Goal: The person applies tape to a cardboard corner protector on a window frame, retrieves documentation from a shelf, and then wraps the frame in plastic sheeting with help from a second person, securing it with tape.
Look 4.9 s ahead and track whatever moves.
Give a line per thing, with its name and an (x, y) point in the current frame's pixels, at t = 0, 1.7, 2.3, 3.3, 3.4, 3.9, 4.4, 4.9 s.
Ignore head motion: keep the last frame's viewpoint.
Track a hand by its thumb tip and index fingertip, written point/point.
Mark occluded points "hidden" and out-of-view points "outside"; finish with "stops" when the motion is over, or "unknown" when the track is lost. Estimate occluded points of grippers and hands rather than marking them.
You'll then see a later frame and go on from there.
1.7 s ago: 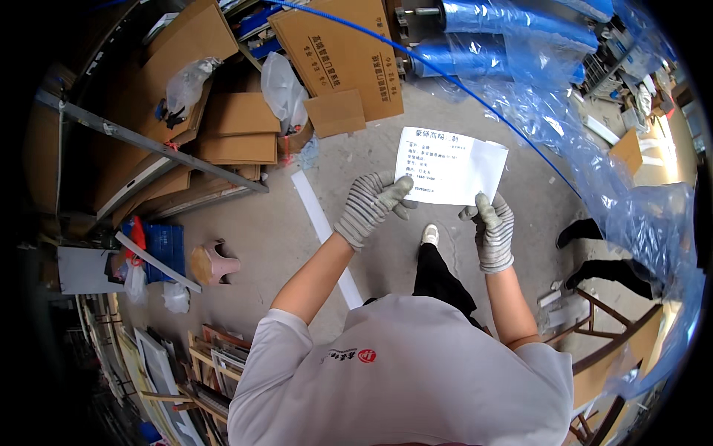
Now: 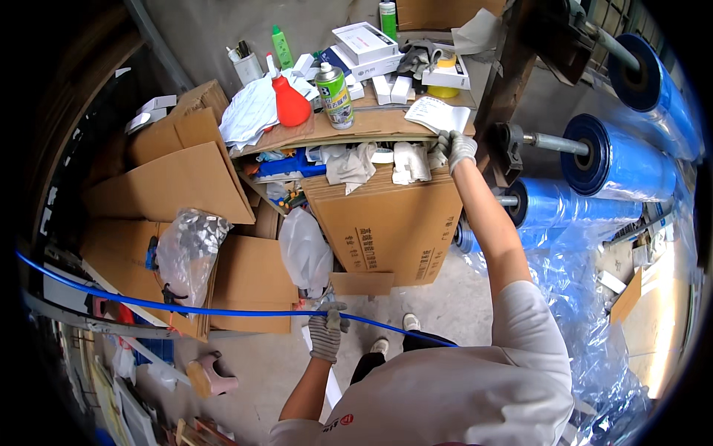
thin blue hose: (329, 314) outside stops
left hand: (336, 307)/(344, 307) (530, 391)/(526, 375) outside unknown
right hand: (451, 131)/(446, 132) outside outside unknown

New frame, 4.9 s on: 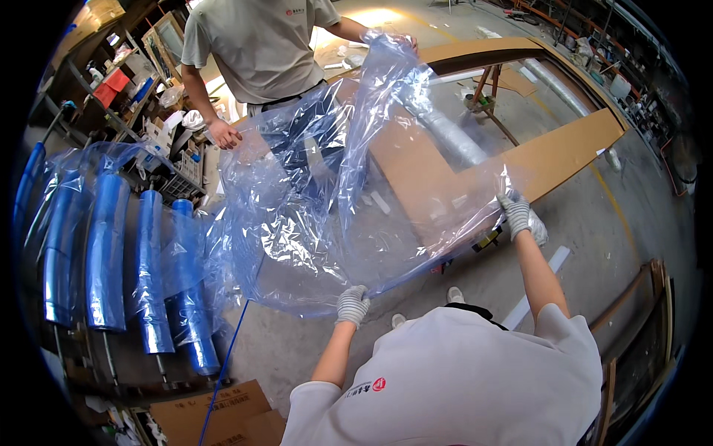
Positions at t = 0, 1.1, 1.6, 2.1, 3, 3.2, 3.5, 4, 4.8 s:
clear blue plastic sleeve: (345, 195) (363, 184) (365, 183) (333, 193) (306, 234) (313, 226) (306, 230) (315, 239) (311, 219)
left hand: (367, 298)/(365, 291) (378, 301)/(374, 289) (355, 300)/(345, 280) (428, 253)/(407, 245) (403, 270)/(402, 280) (333, 277)/(345, 290) (370, 278)/(379, 294) (389, 283)/(392, 294) (408, 264)/(408, 273)
right hand: (499, 193)/(507, 193) (529, 232)/(532, 232) (499, 230)/(504, 216) (440, 307)/(423, 299) (411, 258)/(416, 263) (429, 265)/(431, 257) (415, 320)/(395, 300) (428, 320)/(421, 301) (433, 276)/(433, 268)

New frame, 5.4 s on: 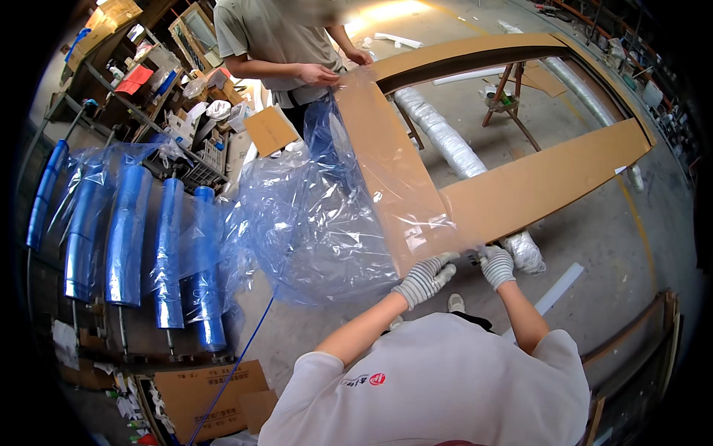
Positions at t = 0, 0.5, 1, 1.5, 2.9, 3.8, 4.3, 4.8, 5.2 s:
clear blue plastic sleeve: (340, 212) (352, 199) (362, 212) (369, 203) (379, 197) (386, 199) (400, 185) (401, 189) (406, 187)
left hand: (451, 267)/(451, 257) (400, 266)/(411, 275) (382, 283)/(407, 295) (385, 260)/(409, 268) (335, 288)/(339, 290) (354, 287)/(361, 284) (333, 284)/(339, 279) (321, 280)/(328, 278) (324, 285)/(333, 280)
right hand: (482, 255)/(483, 253) (506, 243)/(507, 245) (515, 227)/(509, 231) (492, 255)/(470, 261) (504, 243)/(498, 245) (534, 226)/(524, 223) (533, 228)/(523, 226) (528, 236)/(517, 234) (529, 234)/(525, 238)

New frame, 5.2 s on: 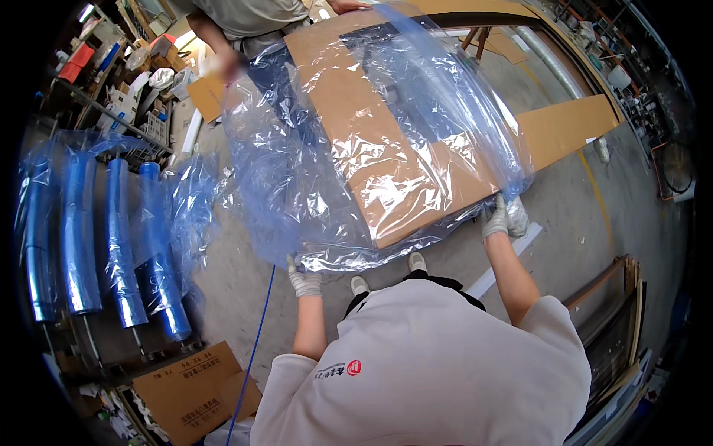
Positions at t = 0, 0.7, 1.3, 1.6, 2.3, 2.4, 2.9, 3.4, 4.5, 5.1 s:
clear blue plastic sleeve: (368, 145) (364, 146) (372, 148) (372, 150) (376, 134) (383, 134) (404, 117) (450, 105) (517, 97) (520, 86)
cardboard-edged window frame: (457, 84) (457, 84) (457, 84) (457, 84) (460, 81) (465, 80) (464, 80) (481, 100) (463, 82) (451, 74)
left hand: (285, 257)/(294, 250) (285, 268)/(292, 260) (322, 254)/(338, 262) (341, 232)/(350, 231) (385, 227)/(363, 209) (390, 220)/(370, 205) (354, 214)/(366, 217) (362, 192)/(381, 194) (356, 193)/(360, 189) (341, 201)/(342, 199)
right hand: (498, 194)/(492, 198) (463, 214)/(461, 214) (497, 202)/(495, 201) (467, 224)/(458, 225) (495, 199)/(492, 195) (498, 205)/(495, 199) (480, 215)/(477, 213) (503, 213)/(482, 212) (572, 158)/(560, 149) (577, 152)/(566, 144)

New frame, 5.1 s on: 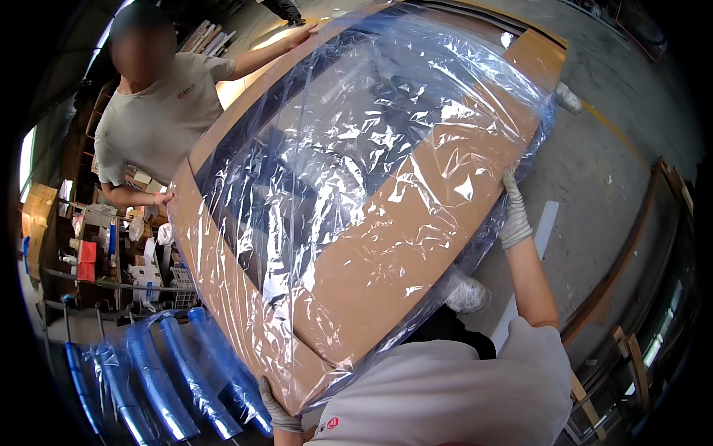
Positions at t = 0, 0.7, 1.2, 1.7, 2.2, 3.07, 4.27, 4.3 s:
clear blue plastic sleeve: (356, 184) (344, 210) (384, 182) (444, 140) (477, 94) (431, 97) (414, 120) (414, 119)
cardboard-edged window frame: (351, 145) (359, 160) (386, 134) (388, 121) (388, 121) (388, 121) (452, 34) (452, 33)
left hand: (261, 381)/(278, 364) (311, 354)/(317, 345) (316, 342)/(312, 341) (473, 252)/(451, 229) (564, 172)/(562, 157) (562, 109)/(562, 114) (562, 114)/(556, 115) (561, 109)/(554, 110)
right hand: (514, 167)/(499, 156) (508, 147)/(502, 144) (498, 151)/(506, 161) (544, 143)/(543, 138) (567, 93)/(563, 93) (587, 113)/(577, 114) (552, 35)/(553, 46) (551, 33)/(553, 43)

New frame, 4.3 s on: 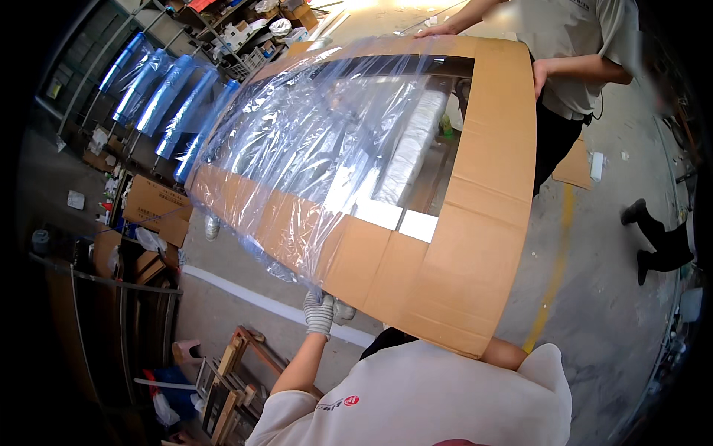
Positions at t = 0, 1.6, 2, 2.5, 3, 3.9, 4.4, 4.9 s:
clear blue plastic sleeve: (310, 156) (343, 199) (351, 206) (344, 169) stops
cardboard-edged window frame: (371, 145) (356, 151) (354, 166) (329, 140) stops
left hand: (332, 293)/(328, 284) (451, 361)/(461, 353) (477, 368)/(489, 357) (406, 349)/(414, 339) (263, 326)/(269, 324) (190, 265)/(197, 267) (177, 231)/(183, 234) (180, 189)/(184, 192)
right hand: (496, 305)/(479, 307) (453, 296)/(435, 295) (502, 290)/(490, 282) (512, 270)/(527, 256) (257, 304)/(253, 288) (209, 227)/(221, 224) (263, 215)/(270, 221) (248, 225)/(250, 228)

